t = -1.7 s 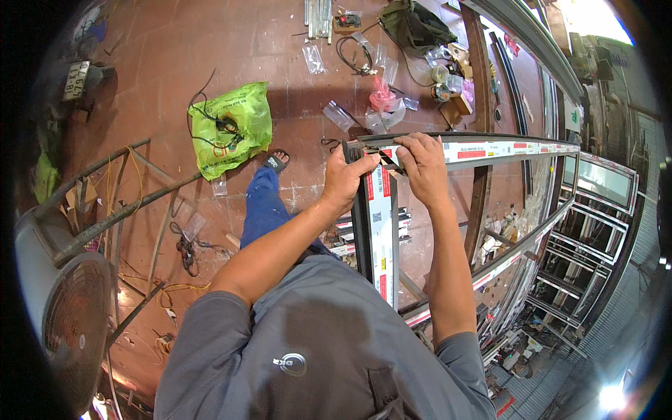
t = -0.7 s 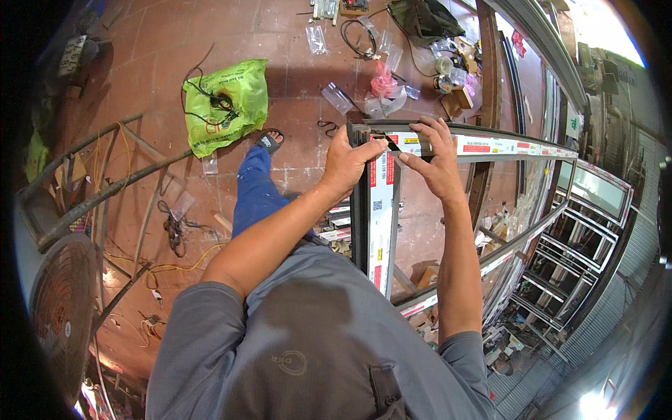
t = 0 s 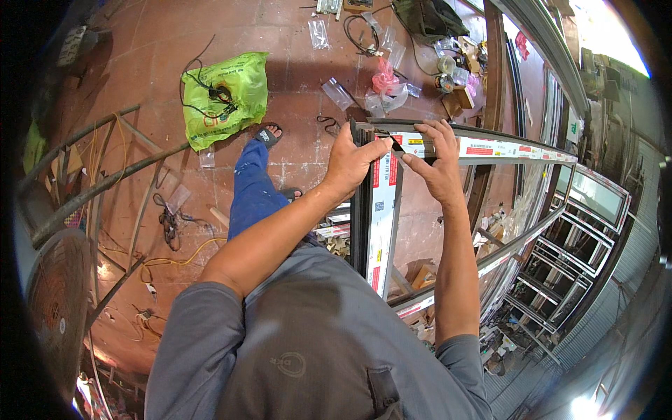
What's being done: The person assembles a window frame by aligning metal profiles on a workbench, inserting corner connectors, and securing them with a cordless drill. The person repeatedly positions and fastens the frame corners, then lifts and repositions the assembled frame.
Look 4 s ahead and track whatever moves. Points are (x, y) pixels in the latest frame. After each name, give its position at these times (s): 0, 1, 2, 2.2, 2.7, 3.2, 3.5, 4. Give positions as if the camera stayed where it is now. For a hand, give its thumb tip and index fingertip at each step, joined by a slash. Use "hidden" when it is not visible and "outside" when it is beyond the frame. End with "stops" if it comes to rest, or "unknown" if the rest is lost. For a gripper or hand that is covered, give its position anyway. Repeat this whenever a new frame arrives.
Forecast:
left hand: (388, 141)/(376, 134) (385, 144)/(377, 137) (393, 140)/(380, 133) (394, 140)/(379, 132) (394, 138)/(381, 131) (397, 149)/(377, 135) (396, 157)/(380, 137) (400, 160)/(383, 145)
right hand: (405, 160)/(419, 128) (407, 163)/(421, 130) (408, 162)/(419, 127) (407, 163)/(420, 126) (411, 163)/(422, 129) (430, 131)/(426, 127) (442, 58)/(435, 64) (421, 94)/(416, 104)

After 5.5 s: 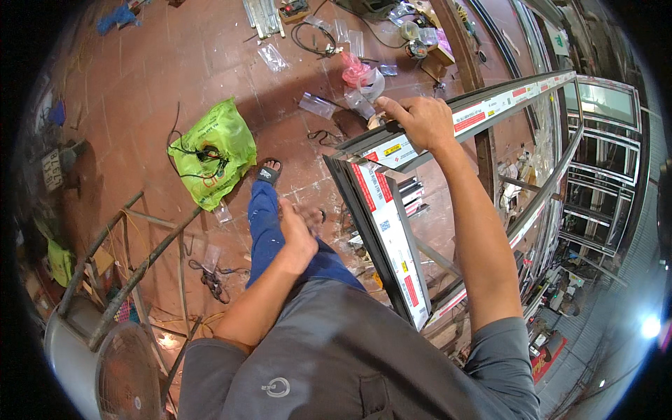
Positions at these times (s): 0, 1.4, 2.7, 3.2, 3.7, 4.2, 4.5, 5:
aluminium window frame with white labelled film: (393, 239) (415, 282) (420, 301) stops
left hand: (283, 198)/(306, 202) (471, 223)/(486, 216) (430, 294)/(446, 300) (430, 294)/(446, 300) (433, 295)/(445, 299) (432, 299)/(446, 299) (434, 306)/(446, 298) (438, 304)/(448, 297)
right hand: (381, 103)/(402, 120) (393, 335)/(389, 318) (420, 316)/(414, 309) (422, 316)/(414, 309) (423, 315)/(415, 309) (418, 313)/(414, 306) (409, 318)/(406, 314) (406, 319)/(406, 313)

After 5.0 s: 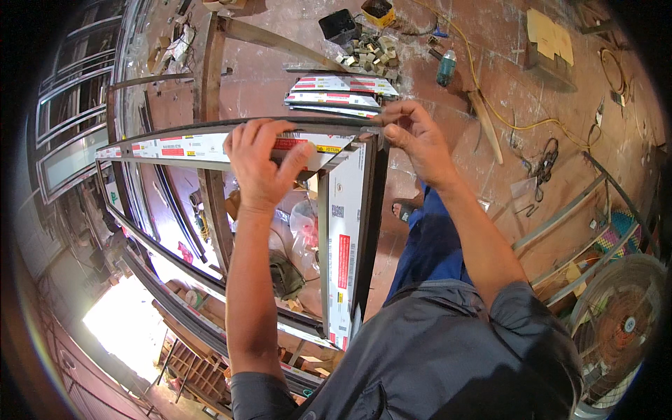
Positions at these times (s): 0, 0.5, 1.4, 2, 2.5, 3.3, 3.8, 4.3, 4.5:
aluminium window frame with white labelled film: (345, 244) (340, 245) (342, 248) (350, 275) (343, 306) (337, 318) (338, 321) (346, 350) (339, 328)
left hand: (311, 141)/(287, 126) (286, 118)/(271, 137) (286, 118)/(277, 138) (293, 332)/(297, 328) (369, 323)/(378, 317) (355, 318)/(364, 313) (341, 325)/(339, 322) (331, 331)/(337, 324) (328, 325)/(335, 318)
right hand: (387, 126)/(383, 109) (397, 143)/(361, 139) (385, 158)/(397, 160) (406, 98)/(408, 91) (261, 295)/(256, 296) (307, 328)/(302, 319) (306, 326)/(302, 317) (323, 375)/(317, 356) (323, 321)/(312, 294)

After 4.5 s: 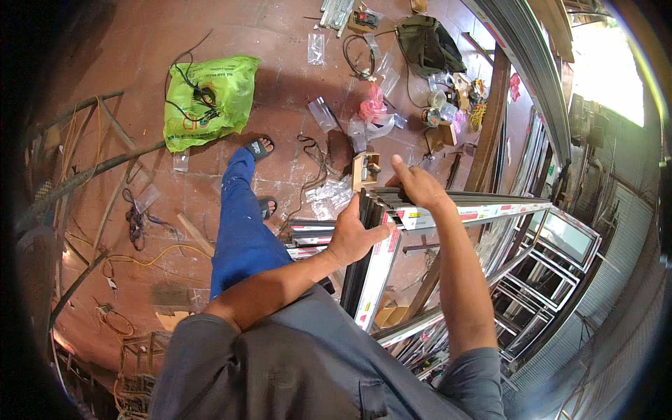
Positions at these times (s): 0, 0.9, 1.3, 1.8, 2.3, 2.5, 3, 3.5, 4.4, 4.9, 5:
aluminium window frame with white labelled film: (376, 271) (376, 265) (373, 266) (378, 262) (380, 263) (382, 262) (384, 274) (382, 267) (388, 261) stops
left hand: (391, 219)/(379, 193) (364, 178)/(361, 176) (288, 182)/(305, 195) (343, 171)/(363, 189) (375, 196)/(382, 195) (378, 196)/(384, 195) (402, 243)/(375, 218) (402, 242)/(378, 220) (387, 175)/(385, 171) (365, 169)/(370, 174) (315, 173)/(332, 184)
right hand: (398, 152)/(397, 171) (432, 172)/(432, 179) (424, 170)/(429, 183) (426, 165)/(430, 180) (432, 165)/(435, 179) (433, 166)/(436, 175) (433, 164)/(437, 178) (406, 118)/(410, 126) (442, 174)/(432, 178) (432, 173)/(434, 182) (431, 170)/(435, 183)

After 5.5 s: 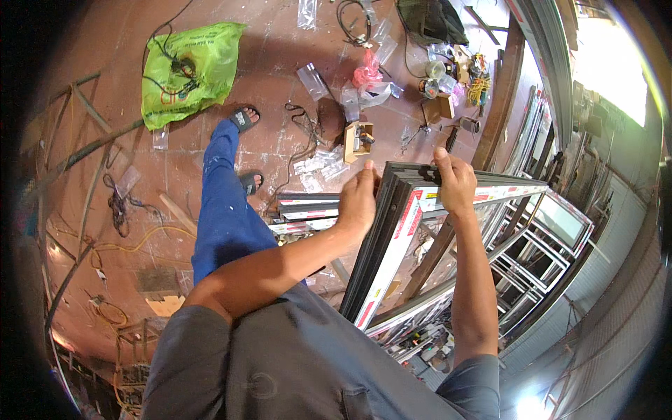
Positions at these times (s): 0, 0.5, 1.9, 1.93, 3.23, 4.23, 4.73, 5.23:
aluminium window frame with white labelled film: (388, 254) (389, 264) (378, 265) (378, 265) (321, 242) (362, 319) (366, 302) (369, 311)
left hand: (365, 160)/(382, 184) (383, 185)/(369, 186) (351, 139)/(372, 161) (352, 139)/(372, 162) (402, 95)/(398, 86) (363, 323)/(378, 309) (365, 322)/(380, 307) (371, 324)/(380, 312)
right hand: (438, 148)/(436, 166) (428, 148)/(431, 170) (419, 148)/(421, 167) (421, 148)/(422, 165) (311, 324)/(313, 315) (265, 320)/(281, 299) (313, 304)/(337, 287) (330, 316)/(323, 315)

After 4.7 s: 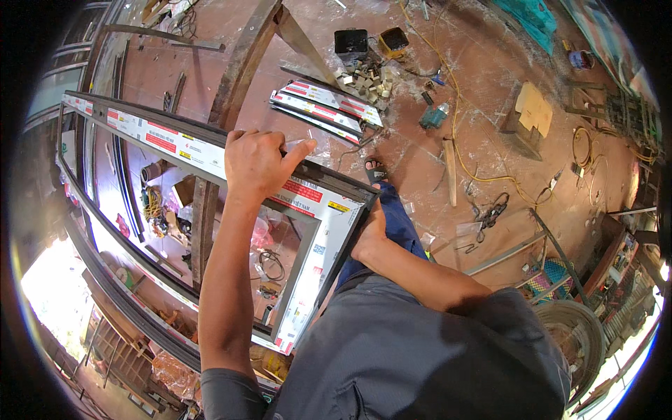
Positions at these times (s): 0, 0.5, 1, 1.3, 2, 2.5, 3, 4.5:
left hand: (312, 145)/(277, 155) (300, 135)/(277, 138) (286, 125)/(266, 127) (296, 249)/(261, 227) (256, 219)/(273, 204) (320, 191)/(305, 156) (335, 167)/(324, 158) (349, 179)/(351, 173)
right hand: (380, 185)/(338, 187) (367, 213)/(375, 214) (363, 209)/(372, 211) (379, 194)/(382, 193) (376, 196)/(379, 195) (365, 215)/(372, 213) (353, 217)/(360, 219) (348, 221)/(354, 223)

